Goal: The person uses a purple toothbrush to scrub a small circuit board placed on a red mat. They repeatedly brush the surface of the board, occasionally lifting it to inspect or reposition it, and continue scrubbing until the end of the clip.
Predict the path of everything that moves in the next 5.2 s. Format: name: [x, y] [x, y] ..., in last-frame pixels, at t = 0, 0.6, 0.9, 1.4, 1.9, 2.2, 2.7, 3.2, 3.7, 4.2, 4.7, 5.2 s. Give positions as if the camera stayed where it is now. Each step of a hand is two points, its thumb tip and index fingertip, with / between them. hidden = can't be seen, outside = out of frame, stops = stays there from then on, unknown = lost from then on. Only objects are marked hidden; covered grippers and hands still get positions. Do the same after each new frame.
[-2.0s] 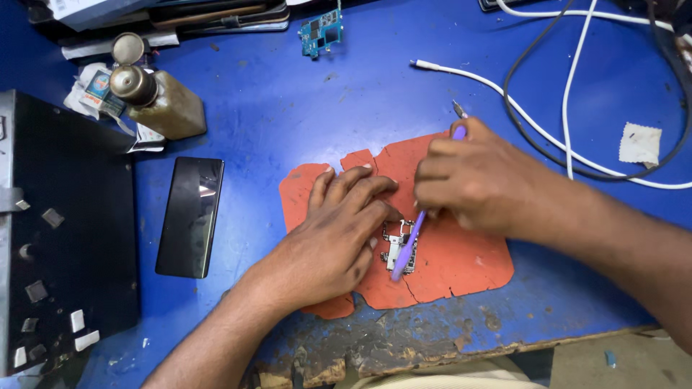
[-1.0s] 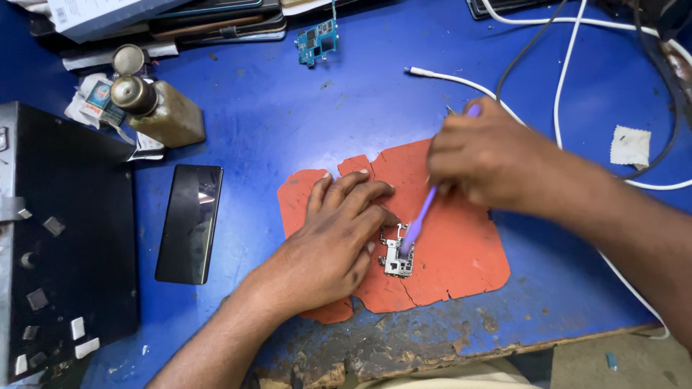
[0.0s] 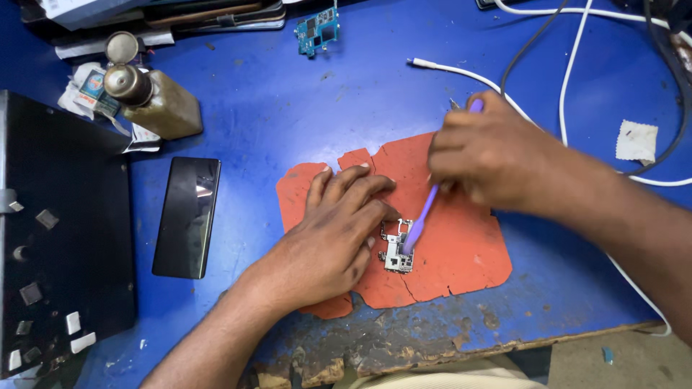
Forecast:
purple toothbrush: [439, 178] [440, 176] [437, 175] [424, 200] [428, 187] [428, 187] [431, 182] [415, 215] [430, 185] [435, 180] [421, 211] [436, 185]
right hand: [454, 187]/[447, 190] [449, 185]/[444, 182] [442, 184]/[442, 180] [443, 198]/[439, 196] [444, 188]/[436, 189] [447, 189]/[438, 192] [446, 191]/[436, 194] [439, 204]/[435, 204] [447, 186]/[438, 189] [452, 190]/[442, 191] [443, 207]/[441, 201] [457, 193]/[446, 195]

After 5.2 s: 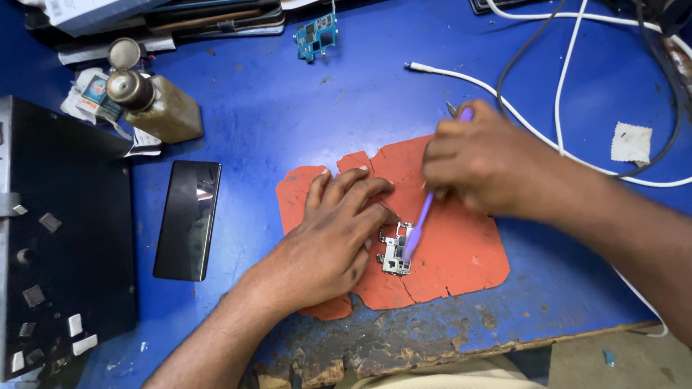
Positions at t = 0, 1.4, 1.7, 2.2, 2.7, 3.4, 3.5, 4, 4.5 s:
purple toothbrush: [434, 187] [422, 194] [422, 193] [416, 211] [434, 180] [430, 184] [418, 215] [433, 183] [424, 203]
right hand: [455, 195]/[444, 197] [441, 200]/[435, 200] [434, 202]/[431, 197] [448, 208]/[429, 203] [438, 190]/[436, 189] [446, 194]/[437, 193] [440, 203]/[434, 203] [454, 197]/[435, 194] [441, 202]/[439, 200]

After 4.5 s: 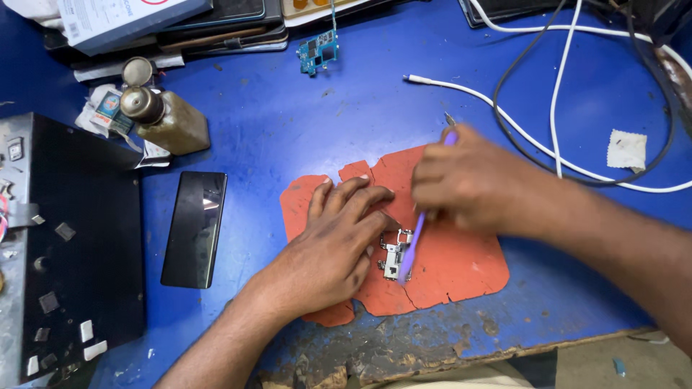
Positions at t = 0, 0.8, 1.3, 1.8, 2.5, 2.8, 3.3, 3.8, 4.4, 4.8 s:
purple toothbrush: [424, 211] [429, 189] [426, 195] [416, 217] [384, 221] [238, 157] [123, 137] [128, 134] [124, 133] [118, 129]
left hand: [367, 253]/[391, 229] [367, 253]/[389, 230] [367, 252]/[391, 230] [367, 253]/[391, 228] [390, 239]/[402, 186] [272, 167]/[277, 161] [112, 142]/[105, 130] [118, 143]/[121, 131] [117, 141]/[117, 129] [108, 148]/[107, 136]
right hand: [441, 210]/[439, 208] [442, 194]/[436, 196] [441, 203]/[435, 203] [440, 206]/[436, 206] [418, 203]/[404, 190] [438, 178]/[410, 168] [421, 195]/[397, 196] [419, 202]/[398, 202] [412, 205]/[396, 205] [411, 202]/[396, 201]

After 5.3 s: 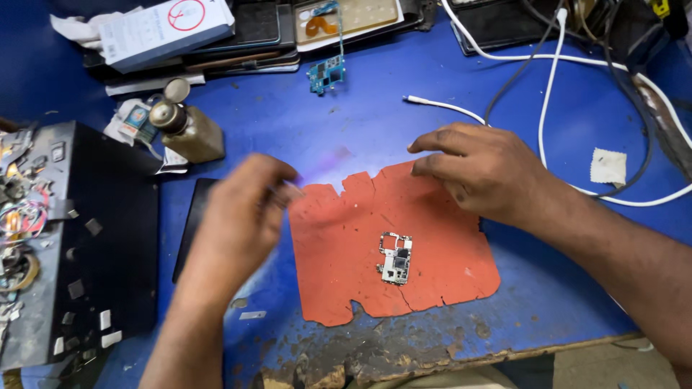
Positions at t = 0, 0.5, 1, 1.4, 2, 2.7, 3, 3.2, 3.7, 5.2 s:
purple toothbrush: [290, 184] [343, 240] [351, 241] [343, 237] [338, 234] [343, 233] [347, 233] [349, 233] [350, 232] [338, 235]
small silver and black circuit board: [396, 259] [396, 259] [396, 259] [394, 260] [400, 251] [404, 247] stops
left hand: [294, 187]/[291, 176] [336, 241]/[341, 238] [341, 248]/[354, 244] [333, 246]/[351, 241] [343, 246]/[348, 237] [342, 249]/[356, 240] [344, 250]/[362, 239] [347, 250]/[364, 239] [346, 246]/[366, 240] [341, 252]/[355, 242]
right hand: [438, 168]/[421, 168] [434, 173]/[416, 174] [428, 196]/[407, 193] [425, 244]/[387, 238] [427, 261]/[408, 230] [440, 229]/[399, 226] [434, 245]/[412, 236] [433, 244]/[414, 233] [447, 210]/[414, 203] [436, 210]/[417, 204]

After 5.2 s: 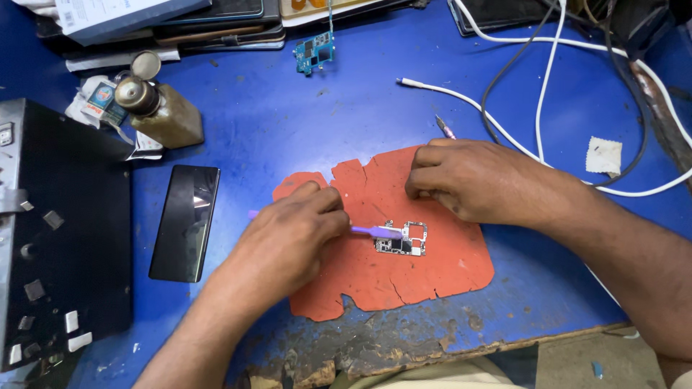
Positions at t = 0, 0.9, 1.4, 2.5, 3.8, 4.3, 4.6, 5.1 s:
purple toothbrush: [328, 226] [347, 232] [335, 226] [327, 228] [344, 231] [332, 233] [332, 232] [343, 237]
left hand: [330, 244]/[345, 234] [334, 248]/[361, 234] [325, 243]/[353, 235] [325, 242]/[344, 236] [329, 249]/[362, 234] [319, 248]/[340, 244] [319, 245]/[340, 239] [326, 246]/[347, 242]
right hand: [430, 199]/[411, 193] [428, 197]/[414, 193] [430, 196]/[412, 191] [429, 196]/[415, 192] [429, 194]/[414, 191] [429, 195]/[414, 192] [429, 195]/[415, 191] [429, 220]/[403, 215]

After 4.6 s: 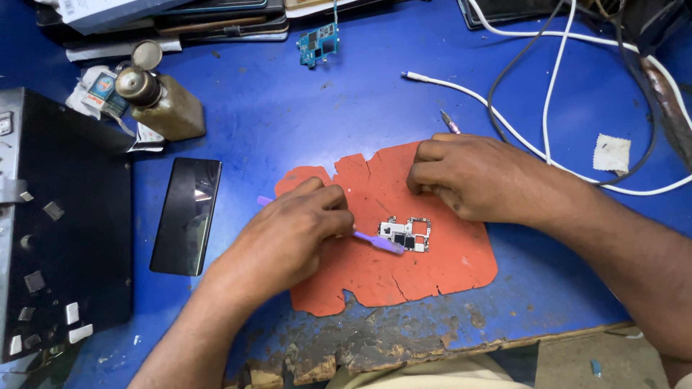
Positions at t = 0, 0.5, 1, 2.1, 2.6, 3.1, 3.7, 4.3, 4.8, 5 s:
purple toothbrush: [334, 227] [345, 232] [339, 230] [344, 219] [358, 224] [360, 230] [354, 231] [354, 231] [346, 223] [344, 221]
left hand: [321, 240]/[343, 234] [328, 241]/[350, 238] [322, 243]/[354, 232] [335, 237]/[359, 229] [344, 245]/[366, 232] [341, 246]/[363, 236] [328, 242]/[359, 235] [330, 243]/[362, 232] [324, 243]/[355, 232] [330, 236]/[358, 229]
right hand: [433, 191]/[419, 187] [433, 216]/[407, 211] [434, 220]/[412, 222] stops

